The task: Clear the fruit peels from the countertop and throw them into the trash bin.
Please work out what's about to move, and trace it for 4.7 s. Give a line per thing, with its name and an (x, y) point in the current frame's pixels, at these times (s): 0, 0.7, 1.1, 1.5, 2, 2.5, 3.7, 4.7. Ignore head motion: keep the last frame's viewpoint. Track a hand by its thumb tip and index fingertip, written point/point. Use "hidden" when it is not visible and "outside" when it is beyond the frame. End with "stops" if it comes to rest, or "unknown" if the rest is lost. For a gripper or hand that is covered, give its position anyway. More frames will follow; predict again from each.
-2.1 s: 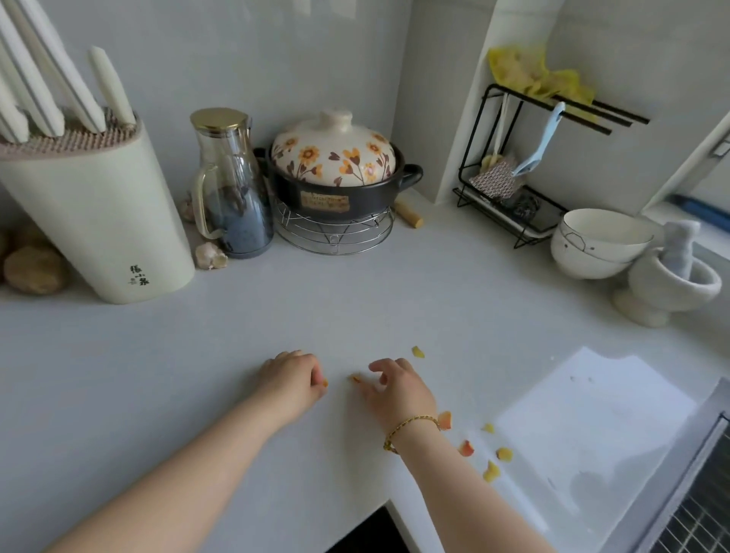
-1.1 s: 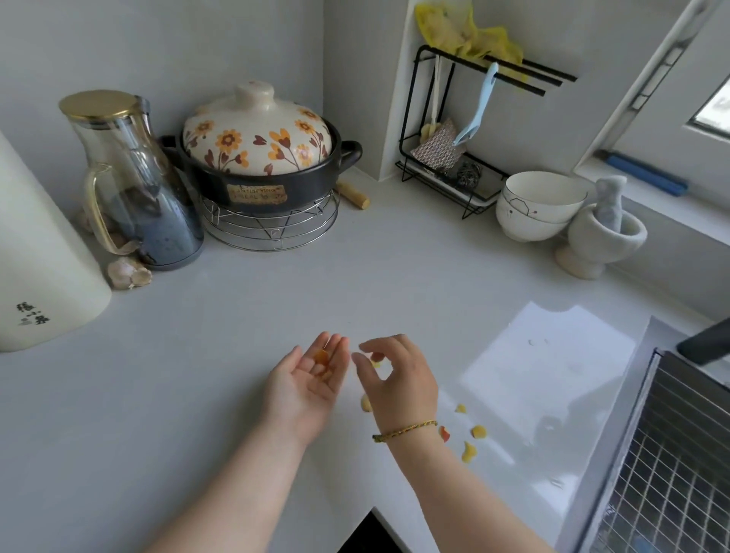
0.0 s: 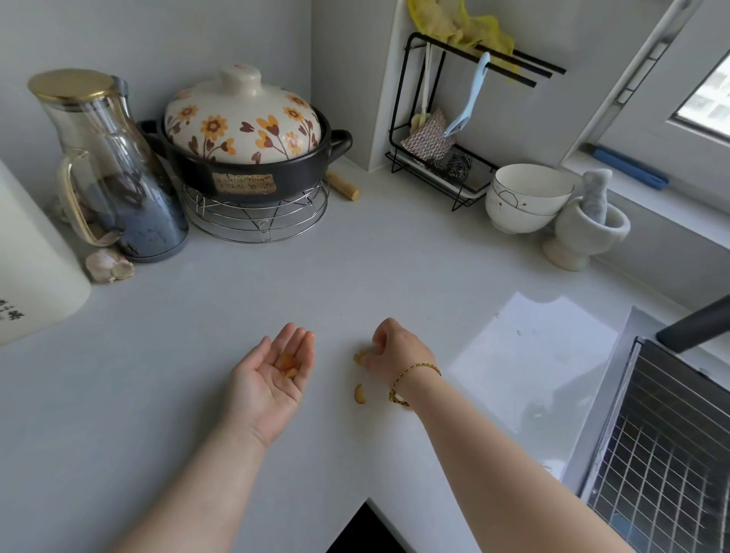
orange peel scrap: hidden (288, 354) (308, 354) (287, 363) (288, 374) (307, 391) (361, 396) (361, 403)
orange-yellow peel scrap: hidden (293, 362) (311, 364) (291, 372) (292, 382) (311, 398) hidden hidden
yellow peel scrap: (359, 357) (347, 360) (299, 384) (278, 393) (279, 402) (299, 419) (353, 426) (352, 431)
right hand: (365, 349)/(371, 342) (346, 351)/(350, 359) (344, 356)/(334, 351) (369, 378)/(370, 371) (409, 380)/(413, 393) (415, 395)/(406, 392) (439, 413)/(440, 396) (469, 419)/(472, 408)

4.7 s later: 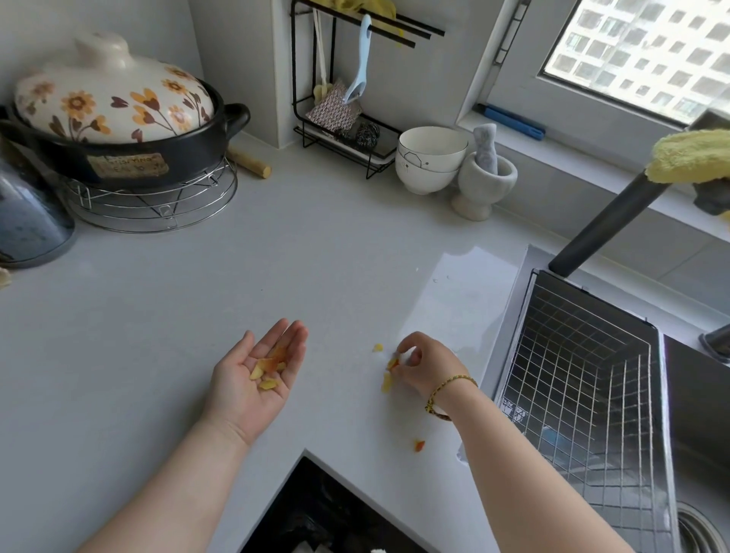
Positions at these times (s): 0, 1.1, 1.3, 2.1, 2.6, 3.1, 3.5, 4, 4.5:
yellow peel scrap: (267, 384) (285, 370) hidden hidden hidden hidden hidden hidden hidden
red peel scrap: (419, 445) (419, 445) (419, 445) (419, 445) (419, 445) (419, 445) (419, 445) (425, 441) (415, 370)
long yellow peel scrap: (387, 382) (380, 383) (334, 361) hidden hidden hidden hidden hidden hidden
left hand: (262, 346)/(295, 327) (287, 307)/(312, 317) (301, 316)/(337, 314) (291, 333)/(321, 316) (320, 331)/(341, 329) (304, 359)/(331, 337) (315, 346)/(340, 337) (350, 346)/(367, 331) (396, 334)/(440, 341)
right hand: (394, 362)/(395, 352) (375, 382)/(385, 382) (326, 362)/(336, 366) (384, 340)/(377, 341) (386, 355)/(381, 346) (387, 357)/(379, 356) (414, 412)/(416, 424) (431, 430)/(421, 423) (424, 371)/(415, 376)

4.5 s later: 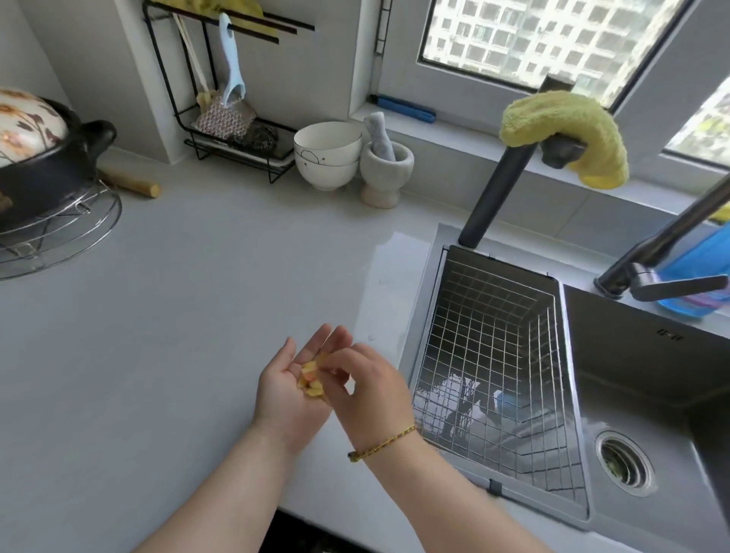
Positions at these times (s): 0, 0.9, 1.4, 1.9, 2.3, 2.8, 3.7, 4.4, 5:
left hand: (298, 334)/(335, 332) (550, 470)/(554, 438) outside outside outside outside outside outside outside
right hand: (316, 366)/(311, 373) outside/(702, 544) outside outside outside outside outside outside outside

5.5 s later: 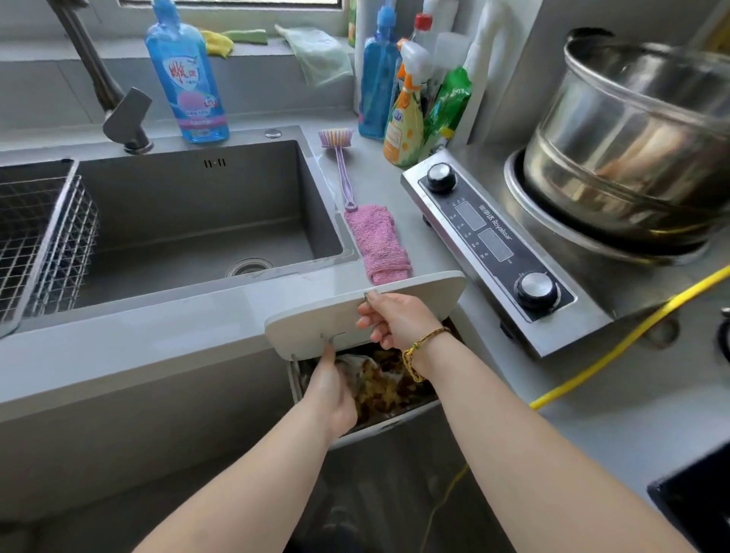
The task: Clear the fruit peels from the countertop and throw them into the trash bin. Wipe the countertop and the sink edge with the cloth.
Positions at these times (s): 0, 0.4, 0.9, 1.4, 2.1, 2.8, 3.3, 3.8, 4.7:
white trash bin lid: (365, 312) (364, 311) (382, 351) (379, 376) (397, 356) stops
purple dish brush: (342, 169) (342, 169) (342, 169) (342, 169) (342, 169) (341, 169) (330, 163) (270, 145) (240, 160)
pink cloth: (379, 243) (379, 243) (379, 243) (379, 243) (379, 243) (385, 245) (384, 247) (372, 192) (315, 173)
left hand: (335, 338)/(362, 358) (324, 358)/(357, 358) (293, 394)/(299, 376) (324, 443)/(322, 440) (290, 355)/(295, 351) (338, 167)/(329, 165) (329, 160)/(317, 145) (269, 142)/(269, 125) (233, 164)/(239, 146)
right hand: (365, 291)/(359, 311) (363, 285)/(357, 305) (387, 369)/(376, 385) (402, 420)/(391, 436) (387, 324)/(379, 321) (355, 229)/(361, 234) (358, 231)/(362, 223) (354, 170)/(360, 151) (310, 162)/(299, 169)

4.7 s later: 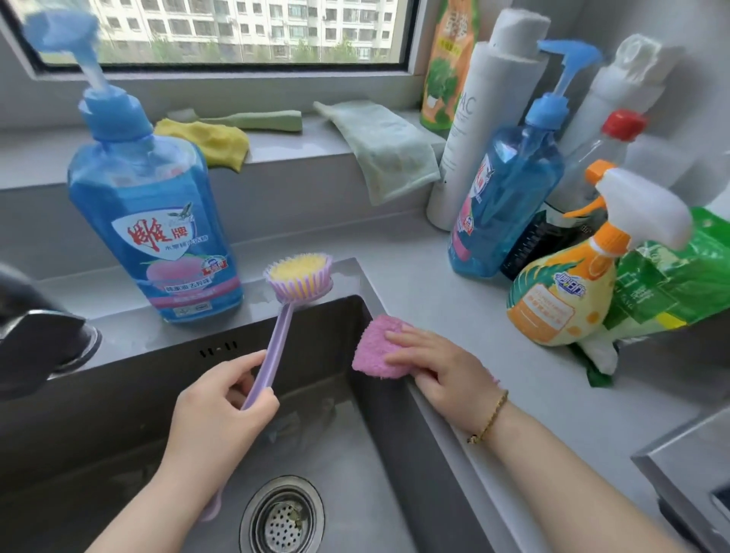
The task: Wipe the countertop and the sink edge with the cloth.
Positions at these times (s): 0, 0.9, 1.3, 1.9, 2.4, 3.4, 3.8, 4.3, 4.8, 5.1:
purple dish brush: (271, 359) (367, 394) (365, 431) (367, 489) (367, 534) (366, 458) (315, 421) (294, 365) (349, 381) (431, 385)
pink cloth: (399, 356) (452, 450) (517, 405) outside outside outside (464, 370) (385, 330) (479, 446) outside
left hand: (266, 391)/(274, 351) (365, 402)/(368, 366) (362, 438)/(365, 398) (355, 491)/(368, 448) (361, 533)/(365, 482) (361, 463)/(369, 427) (316, 432)/(327, 403) (294, 383)/(306, 356) (354, 392)/(354, 361) (439, 394)/(418, 359)
right hand: (412, 369)/(382, 367) (467, 478)/(423, 452) (529, 400)/(501, 355) outside outside outside/(631, 535) (463, 385)/(462, 334) (401, 338)/(371, 318) (511, 461)/(471, 428) outside

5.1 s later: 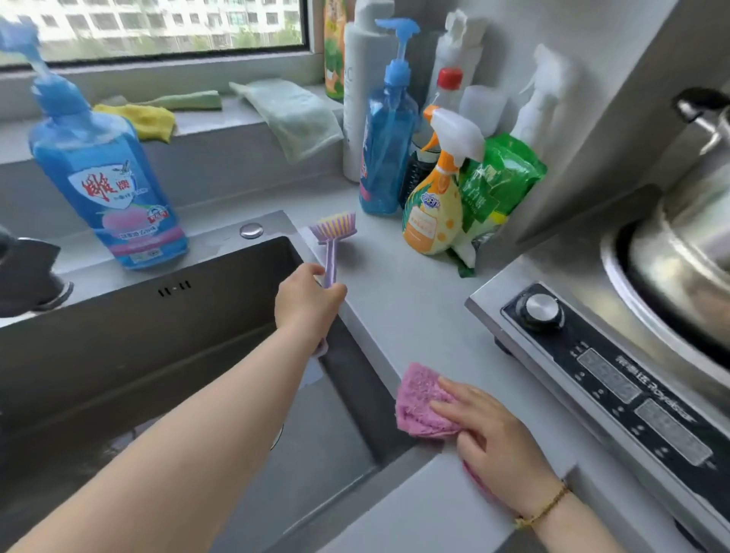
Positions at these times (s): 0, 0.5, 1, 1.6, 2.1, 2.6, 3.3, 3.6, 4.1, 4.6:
purple dish brush: (328, 277) (361, 268) (363, 268) (363, 268) (363, 268) (363, 268) (363, 268) (363, 268) (363, 268) hidden
pink cloth: (433, 410) (472, 413) (472, 416) (399, 464) outside outside outside outside outside hidden
left hand: (334, 281)/(322, 265) (365, 281)/(352, 283) (368, 279)/(351, 297) outside outside outside outside unknown
right hand: (459, 430)/(424, 410) (495, 430)/(454, 408) (488, 430)/(461, 399) (419, 487)/(401, 441) outside/(332, 542) outside outside outside outside unknown

